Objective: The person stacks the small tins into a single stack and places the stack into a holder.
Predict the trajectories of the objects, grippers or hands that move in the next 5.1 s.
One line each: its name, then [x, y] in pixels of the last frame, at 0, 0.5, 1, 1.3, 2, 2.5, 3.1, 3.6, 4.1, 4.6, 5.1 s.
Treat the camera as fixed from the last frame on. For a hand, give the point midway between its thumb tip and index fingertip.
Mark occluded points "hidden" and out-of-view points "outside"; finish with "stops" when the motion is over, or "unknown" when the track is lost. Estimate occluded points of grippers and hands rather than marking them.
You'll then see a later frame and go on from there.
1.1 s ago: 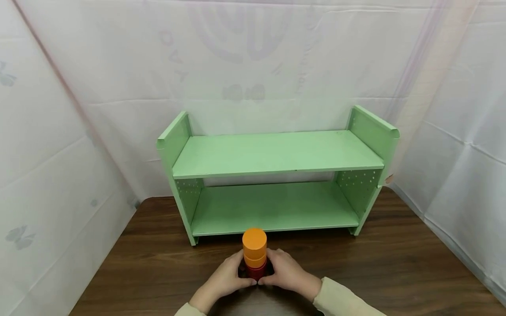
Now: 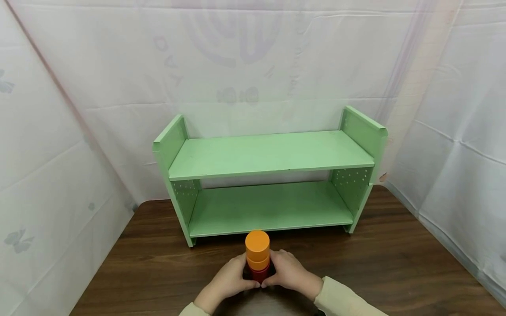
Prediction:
stack of orange and red tins: [258, 256] [262, 258] [267, 261] [269, 263] [274, 269] [276, 270] [277, 272] [280, 268] [282, 270] [284, 258] [283, 245]
left hand: [255, 272] [258, 276] [263, 279] [265, 281] [270, 290] [274, 290] [273, 294] [275, 292] [279, 299] [280, 288] [278, 274]
right hand: [252, 272] [256, 276] [262, 280] [263, 281] [267, 289] [270, 290] [270, 294] [272, 293] [275, 298] [278, 286] [276, 273]

